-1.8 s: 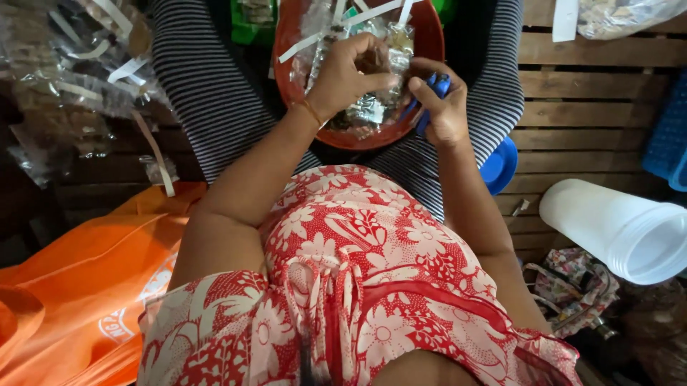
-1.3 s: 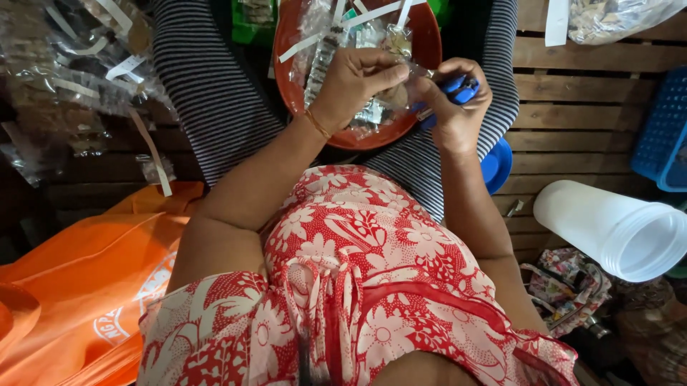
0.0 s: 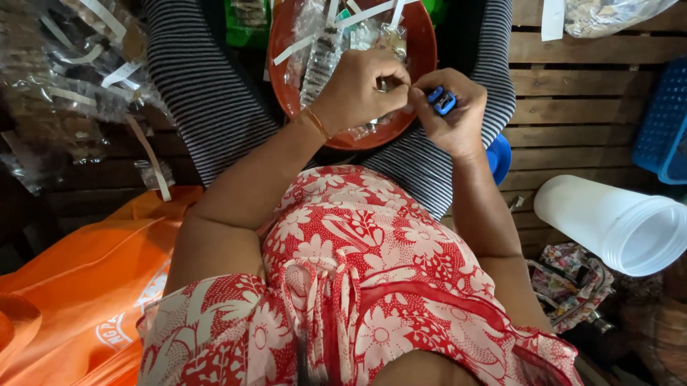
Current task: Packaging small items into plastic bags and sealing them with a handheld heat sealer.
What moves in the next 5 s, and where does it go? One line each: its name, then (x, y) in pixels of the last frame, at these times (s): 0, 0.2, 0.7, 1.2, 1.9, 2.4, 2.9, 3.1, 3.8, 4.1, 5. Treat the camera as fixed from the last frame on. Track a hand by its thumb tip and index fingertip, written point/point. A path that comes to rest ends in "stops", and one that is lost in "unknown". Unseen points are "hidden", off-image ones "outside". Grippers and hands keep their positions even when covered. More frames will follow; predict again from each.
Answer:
blue stapler: (441, 101) (445, 102) (465, 74) (475, 57) (464, 79) (482, 83) (483, 85) (482, 84) (493, 63) (494, 62) (484, 62)
strip of filled packets with white paper label: (393, 45) (393, 45) (393, 45) (415, 37) (416, 81) (433, 85) (428, 89) (429, 90) (430, 108) (424, 108) (416, 107)
small clear plastic bag: (408, 96) (401, 107) (414, 89) (414, 79) (399, 85) (419, 76) hidden hidden hidden hidden hidden
left hand: (408, 87)/(407, 92) (401, 90)/(400, 96) (383, 22)/(383, 30) (409, 30)/(403, 33) (407, 67)/(420, 68) (425, 82)/(432, 76) (428, 74)/(424, 88) (424, 73)/(423, 82) (433, 93)/(427, 109) (431, 91)/(427, 104) (432, 87)/(424, 98)
right hand: (414, 87)/(415, 93) (415, 95)/(420, 97) (428, 77)/(429, 81) (432, 68)/(433, 72) (427, 70)/(428, 76) (438, 70)/(438, 73) (436, 73)/(433, 79) (477, 73)/(465, 48) (482, 61)/(477, 52) (484, 59)/(480, 47) (477, 57)/(476, 55)

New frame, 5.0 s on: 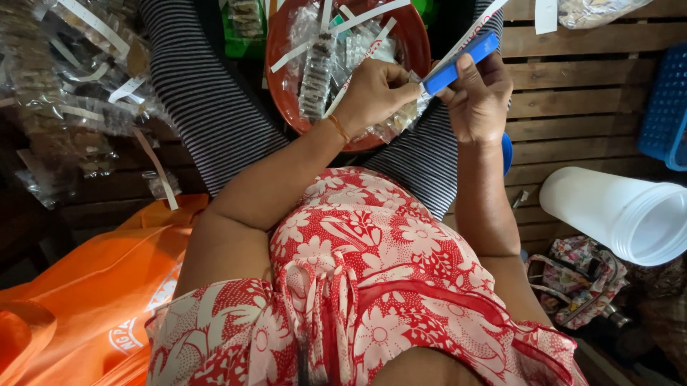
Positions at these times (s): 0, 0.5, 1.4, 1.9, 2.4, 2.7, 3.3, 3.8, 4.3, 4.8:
blue stapler: (460, 63) (461, 60) (482, 56) (473, 78) (423, 95) (391, 91) (365, 96) stops
strip of filled packets with white paper label: (406, 109) (400, 119) (391, 75) (377, 63) stops
small clear plastic bag: hidden hidden hidden hidden hidden (353, 80) (361, 109) (371, 140) (383, 157) (377, 149)
left hand: (423, 89)/(415, 100) (442, 90)/(393, 105) (403, 35)/(399, 33) (327, 60)/(331, 66) (355, 110)/(352, 111) (340, 85)/(345, 89) (346, 122)/(350, 117) (369, 148)/(376, 141) (378, 159)/(380, 149) (379, 151)/(379, 136)
right hand: (464, 58)/(464, 56) (455, 61)/(463, 63) (485, 52)/(499, 34) (472, 77)/(488, 53) (415, 94)/(432, 68) (377, 92)/(401, 60) (389, 111)/(379, 95) (376, 155)/(375, 145) (373, 171)/(386, 151) (367, 159)/(373, 148)

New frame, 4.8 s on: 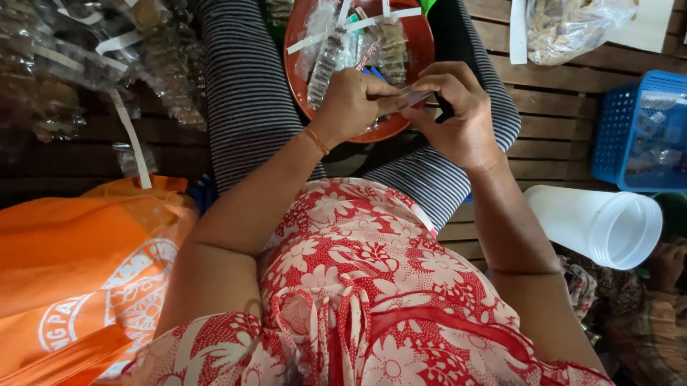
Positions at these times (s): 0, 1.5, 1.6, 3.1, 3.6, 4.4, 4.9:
small clear plastic bag: (412, 99) hidden hidden hidden (330, 28) (361, 53) (357, 54)
right hand: (402, 106)/(415, 87) (362, 123)/(347, 115) (351, 135)/(331, 124) (334, 85)/(330, 84) (319, 104)/(316, 82) (374, 53)/(373, 47) (366, 53)/(368, 42)

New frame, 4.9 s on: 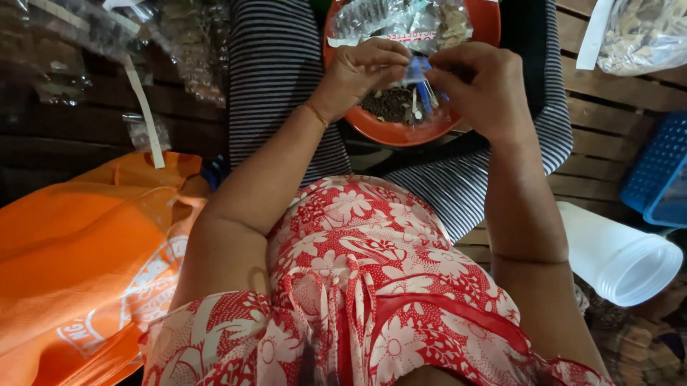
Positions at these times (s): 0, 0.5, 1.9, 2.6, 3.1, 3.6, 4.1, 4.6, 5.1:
small clear plastic bag: (414, 71) (414, 72) (409, 47) (411, 44) (375, 24) (427, 36) (441, 67) (422, 35) (443, 25)
left hand: (403, 73)/(408, 63) (402, 76)/(408, 65) (378, 46)/(387, 34) (378, 44)/(386, 37) (348, 16)/(360, 13) (404, 42)/(411, 32) (424, 67)/(434, 55) (401, 16)/(429, 6) (420, 9)/outside
right hand: (426, 73)/(430, 60) (427, 62)/(434, 48) (423, 49)/(426, 48) (432, 36)/(436, 38) (386, 104)/(392, 100) (454, 69)/(461, 63) (454, 61)/(463, 59) (465, 54)/(459, 53) (444, 57)/(451, 67)

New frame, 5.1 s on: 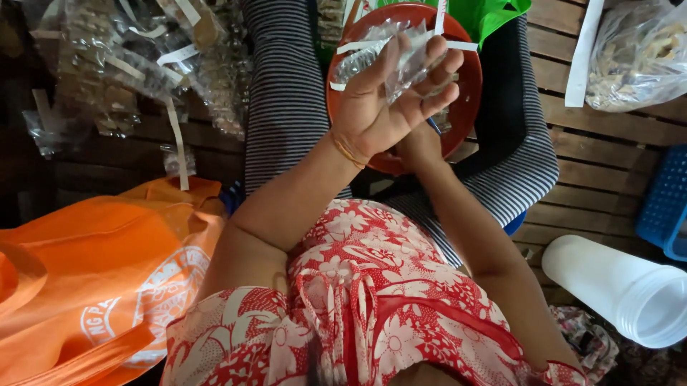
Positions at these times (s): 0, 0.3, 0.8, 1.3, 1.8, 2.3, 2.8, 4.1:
small clear plastic bag: (408, 64) (429, 71) (433, 74) (416, 74) (433, 78) (417, 73) (435, 84) (404, 88)
left hand: (389, 53)/(407, 44) (405, 68)/(417, 58) (414, 71)/(431, 60) (403, 61)/(417, 59) (416, 59)/(438, 50) (409, 57)/(424, 49) (415, 73)/(426, 66) (389, 71)/(402, 63)
right hand: (426, 95)/(433, 103) (462, 78)/(478, 85) (485, 67)/(481, 71) (386, 150)/(395, 145) (389, 132)/(397, 125) (410, 119)/(417, 109) (500, 67)/(480, 78) (421, 127)/(423, 126)

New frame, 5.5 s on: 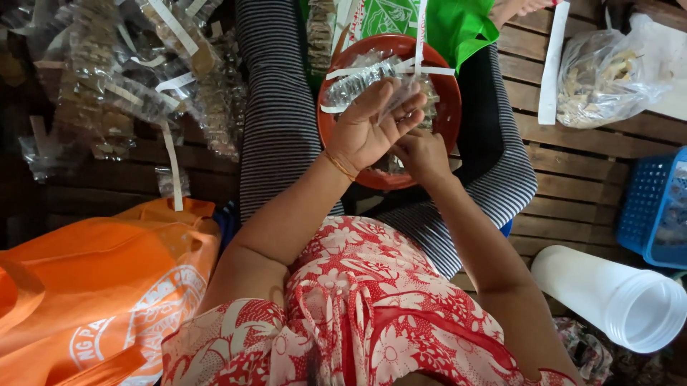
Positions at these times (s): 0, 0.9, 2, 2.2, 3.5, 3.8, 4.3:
small clear plastic bag: (401, 94) (413, 100) (450, 113) (456, 104) (442, 111) (445, 112) (440, 121)
left hand: (387, 87)/(397, 80) (398, 103)/(405, 92) (449, 113)/(456, 97) (448, 106)/(455, 100) (430, 118)/(430, 105) (428, 122)/(429, 106) (431, 132)/(434, 115)
right hand: (385, 147)/(396, 146) (440, 88)/(437, 85) (474, 100)/(478, 95) (488, 101)/(479, 103) (471, 114)/(475, 110) (470, 109)/(463, 105) (458, 113)/(459, 112)

